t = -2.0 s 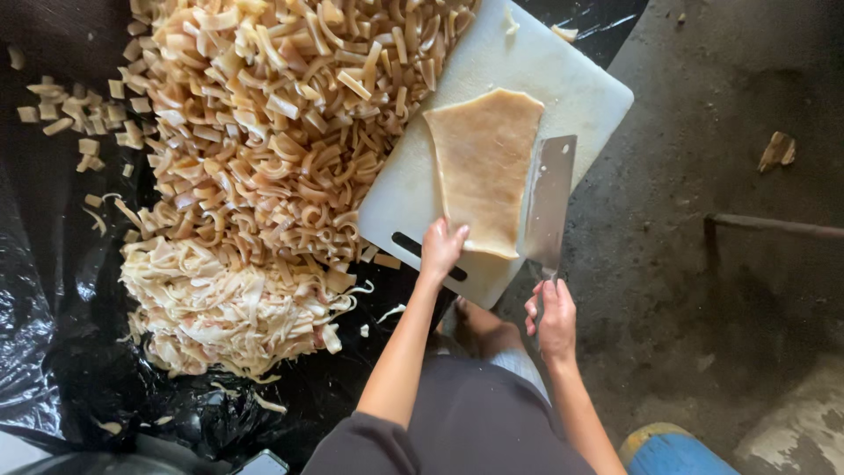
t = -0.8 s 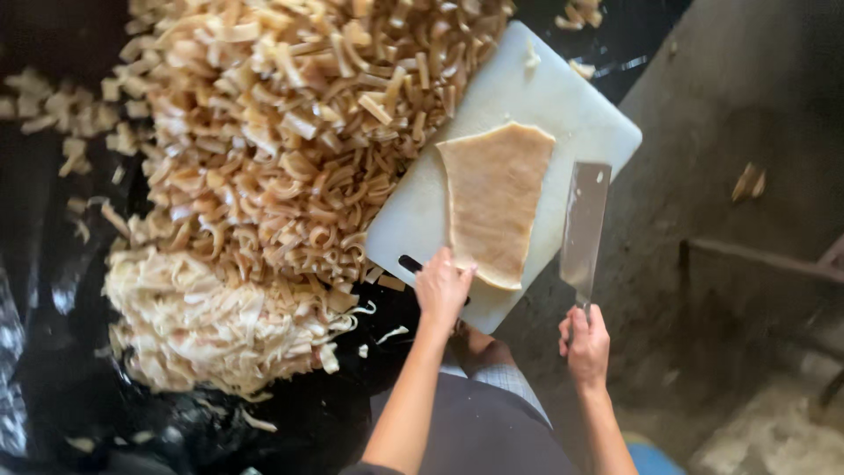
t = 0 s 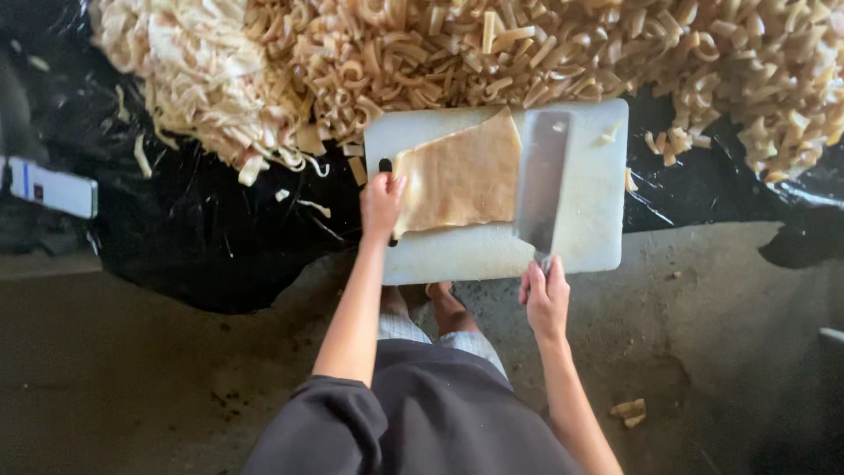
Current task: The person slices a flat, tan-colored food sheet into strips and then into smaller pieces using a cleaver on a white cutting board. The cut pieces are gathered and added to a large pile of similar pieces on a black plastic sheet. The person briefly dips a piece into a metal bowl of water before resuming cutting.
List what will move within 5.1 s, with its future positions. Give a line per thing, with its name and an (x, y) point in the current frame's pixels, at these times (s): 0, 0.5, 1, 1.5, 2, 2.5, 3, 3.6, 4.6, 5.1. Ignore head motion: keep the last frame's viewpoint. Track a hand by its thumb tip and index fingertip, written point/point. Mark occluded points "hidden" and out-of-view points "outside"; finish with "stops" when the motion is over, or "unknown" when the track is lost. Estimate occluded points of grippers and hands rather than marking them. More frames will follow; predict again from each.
steel cleaver: (542, 185) (668, 235) (655, 270) (584, 215) (570, 146) (593, 170) (596, 184) (587, 175) (512, 130) (518, 138)
flat tan food sheet: (459, 175) (550, 165) (459, 170) (454, 139) (469, 132) (467, 139) (458, 137) (484, 134) (465, 163) (467, 159)
left hand: (403, 179)/(396, 183) (557, 174)/(551, 168) (540, 142)/(547, 133) (471, 162)/(459, 129) (513, 117)/(500, 81) (484, 108)/(485, 107) (445, 202)/(429, 210) (471, 183)/(464, 175) (493, 134)/(489, 115) (496, 132)/(493, 113)
right hand: (531, 266)/(530, 275) (630, 313)/(625, 318) (613, 341)/(608, 347) (581, 287)/(577, 294) (568, 216)/(564, 227) (591, 240)/(587, 251) (596, 255)/(591, 265) (591, 247)/(586, 256) (523, 195)/(532, 196) (527, 194)/(535, 196)

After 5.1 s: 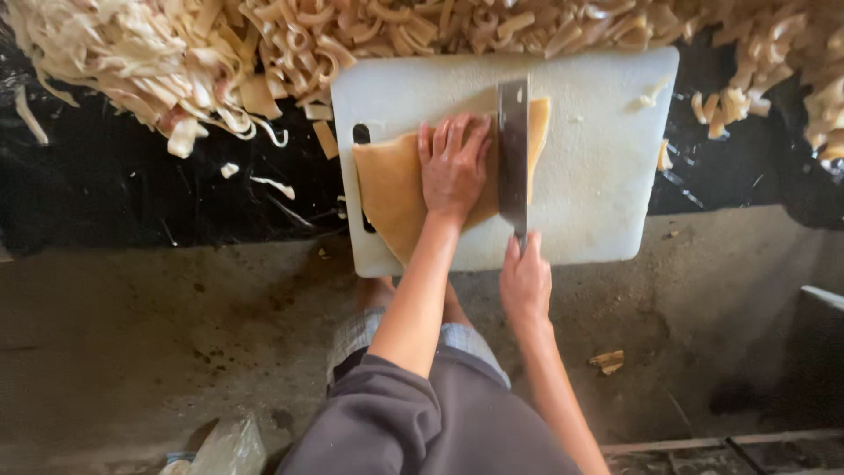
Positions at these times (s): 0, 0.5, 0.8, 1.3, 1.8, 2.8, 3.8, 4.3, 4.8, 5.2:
steel cleaver: (513, 156) (517, 163) (502, 148) (492, 179) (491, 183) (475, 170) (477, 193) (508, 174) (458, 163) (449, 178)
flat tan food sheet: (442, 174) (438, 182) (451, 177) (428, 171) (421, 179) (421, 181) (418, 180) (424, 199) (422, 205) (409, 185)
left hand: (485, 142)/(485, 116) (483, 147)/(476, 114) (460, 169)/(450, 134) (466, 164)/(455, 127) (466, 168)/(457, 131) (452, 165)/(439, 129) (447, 167)/(436, 130) (411, 169)/(382, 135) (428, 147)/(416, 137) (413, 139)/(409, 121)
right hand: (511, 237)/(520, 235) (516, 249)/(525, 251) (509, 246)/(520, 241) (495, 257)/(507, 249) (491, 250)/(505, 242) (484, 254)/(495, 251) (478, 273)/(491, 266) (507, 263)/(515, 266) (469, 253)/(479, 255) (453, 261)/(467, 256)

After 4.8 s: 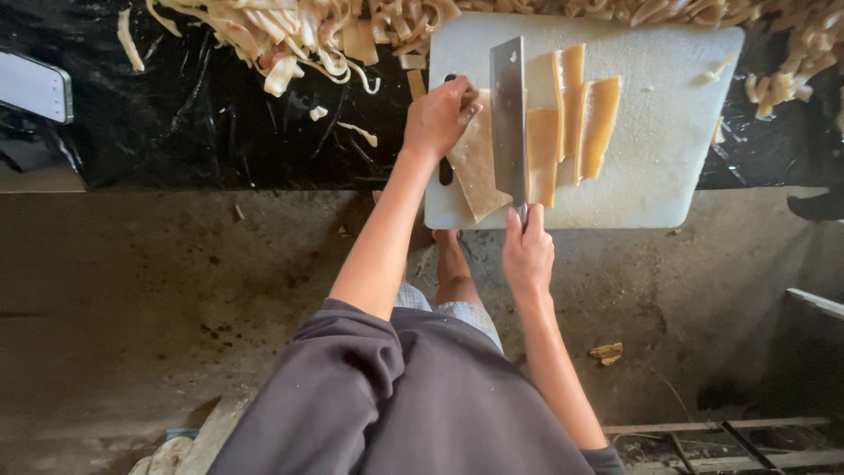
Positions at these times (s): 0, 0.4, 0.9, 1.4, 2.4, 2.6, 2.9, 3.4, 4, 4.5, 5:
steel cleaver: (509, 121) (496, 137) (493, 160) (491, 186) (626, 224) (635, 228) (629, 234) (619, 230) (612, 227) (611, 227) (606, 223)
flat tan food sheet: (480, 156) (466, 137) (463, 135) (464, 135) (419, 91) stops
stack of tan food strips: hidden (504, 113) (504, 113) (504, 113) (525, 180) (575, 200) (552, 179) (528, 160) (533, 187) (539, 179) (530, 167)
left hand: (479, 104)/(467, 95) (461, 98)/(460, 79) (465, 95)/(464, 88) (465, 102)/(459, 95) (533, 165)/(528, 138) (558, 216)/(569, 173) (555, 168)/(552, 127) (522, 119)/(525, 83) (530, 142)/(536, 111) (514, 118)/(511, 109) (513, 133)/(510, 100)
right hand: (514, 211)/(522, 214) (496, 220)/(509, 217) (491, 228)/(504, 223) (490, 255)/(502, 252) (581, 295)/(575, 305) (583, 297)/(575, 307) (584, 300)/(577, 309) (582, 298)/(575, 306) stops

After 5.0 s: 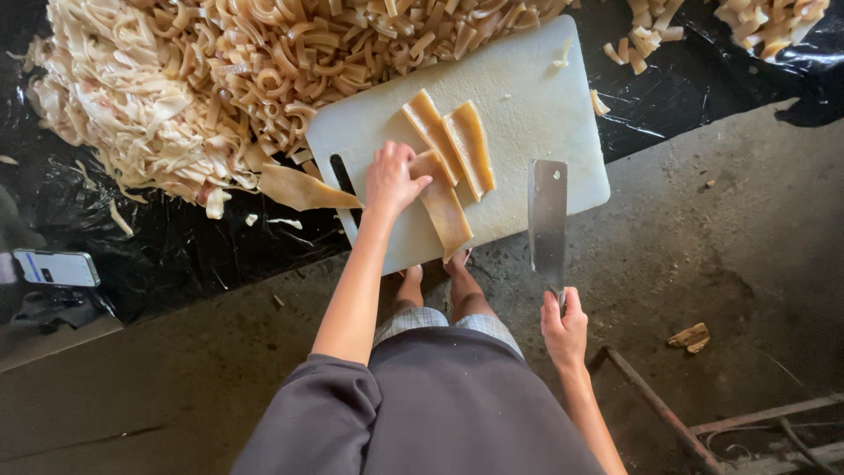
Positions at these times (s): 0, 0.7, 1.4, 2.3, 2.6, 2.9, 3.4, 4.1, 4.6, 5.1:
steel cleaver: (547, 222) (568, 221) (566, 221) (569, 218) (569, 215) (555, 171) (559, 167) (553, 167) (556, 167) (575, 166)
stack of tan food strips: (442, 205) (479, 173) (473, 162) (449, 150) (451, 143) (471, 151) (434, 161) (438, 151) (444, 177) (467, 181)
left hand: (429, 182)/(413, 159) (474, 143)/(470, 127) (471, 141)/(448, 99) (434, 134)/(425, 139) (451, 127)/(410, 130) (475, 134)/(448, 118) (437, 175)/(424, 149) (456, 162)/(444, 118) (454, 191)/(453, 148) (466, 200)/(460, 158)
right hand: (548, 294)/(550, 303) (563, 297)/(563, 307) (563, 294)/(564, 302) (569, 289)/(570, 299) (568, 285)/(569, 293) (561, 238)/(562, 247) (566, 239)/(566, 245) (560, 237)/(562, 245) (564, 237)/(569, 250) (579, 239)/(583, 250)

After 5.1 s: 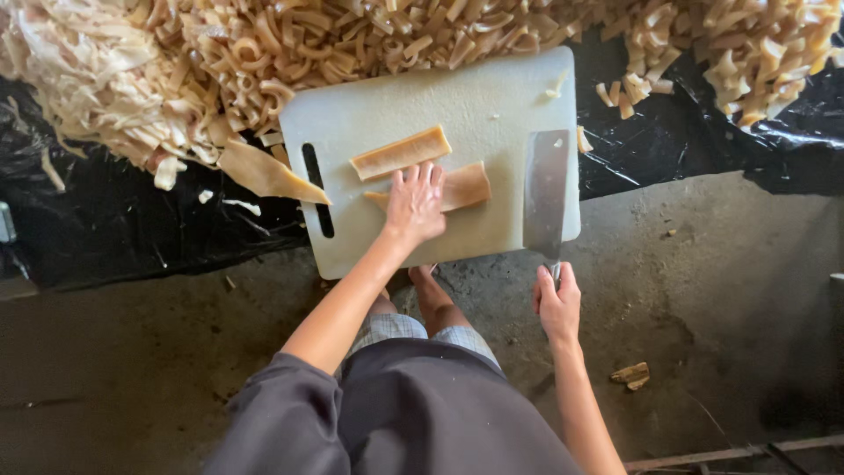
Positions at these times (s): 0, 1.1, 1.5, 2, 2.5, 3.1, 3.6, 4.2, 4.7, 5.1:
steel cleaver: (546, 194) (522, 176) (526, 169) (532, 123) (507, 165) (511, 134) (503, 134) (507, 120) (504, 129) (508, 119)
stack of tan food strips: (438, 191) (450, 166) (450, 170) (454, 167) (455, 170) (460, 163) (458, 163) (457, 158) stops
left hand: (435, 211)/(435, 167) (489, 183)/(471, 135) (492, 186)/(467, 137) (490, 183)/(471, 138) (475, 178)/(469, 139) (492, 177)/(467, 136) (484, 183)/(465, 138) (484, 180)/(466, 137) (493, 172)/(463, 135) (480, 174)/(466, 136)
right hand: (540, 266)/(542, 278) (535, 250)/(544, 255) (539, 247)/(548, 246) (530, 224)/(541, 223) (520, 228)/(534, 221) (528, 213)/(538, 214) (518, 209)/(530, 205) (530, 199)/(545, 196) stops

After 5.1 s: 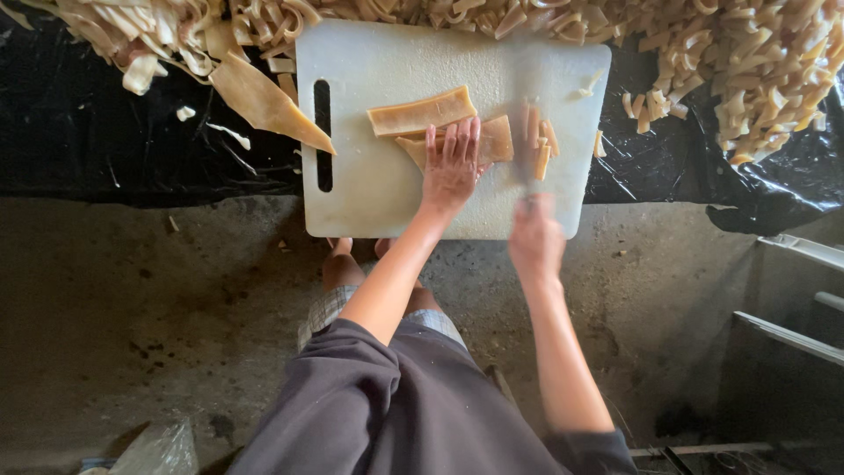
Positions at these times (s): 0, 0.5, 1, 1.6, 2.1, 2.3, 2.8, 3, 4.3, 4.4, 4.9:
steel cleaver: (525, 112) (508, 126) (521, 121) (516, 123) (506, 106) (580, 69) (520, 61) (533, 60) (502, 86) (497, 89) (490, 112)
single tan food strip: (421, 112) (421, 112) (421, 112) (412, 97) (339, 49) stops
left hand: (475, 164)/(473, 121) (479, 163)/(452, 120) (441, 168)/(402, 150) (410, 103)/(412, 74) (454, 144)/(440, 116) (454, 140)/(439, 120) (452, 143)/(438, 124) (453, 142)/(439, 121) (448, 134)/(433, 107) (446, 137)/(433, 110) (445, 143)/(433, 116)
right hand: (530, 200)/(536, 198) (516, 203)/(528, 201) (519, 197)/(525, 203) (516, 207)/(524, 216) (512, 198)/(518, 207) (528, 200)/(534, 201) (512, 196)/(523, 196) (519, 183)/(527, 186) (511, 179)/(519, 180) (506, 175)/(515, 178) (493, 191)/(508, 183)

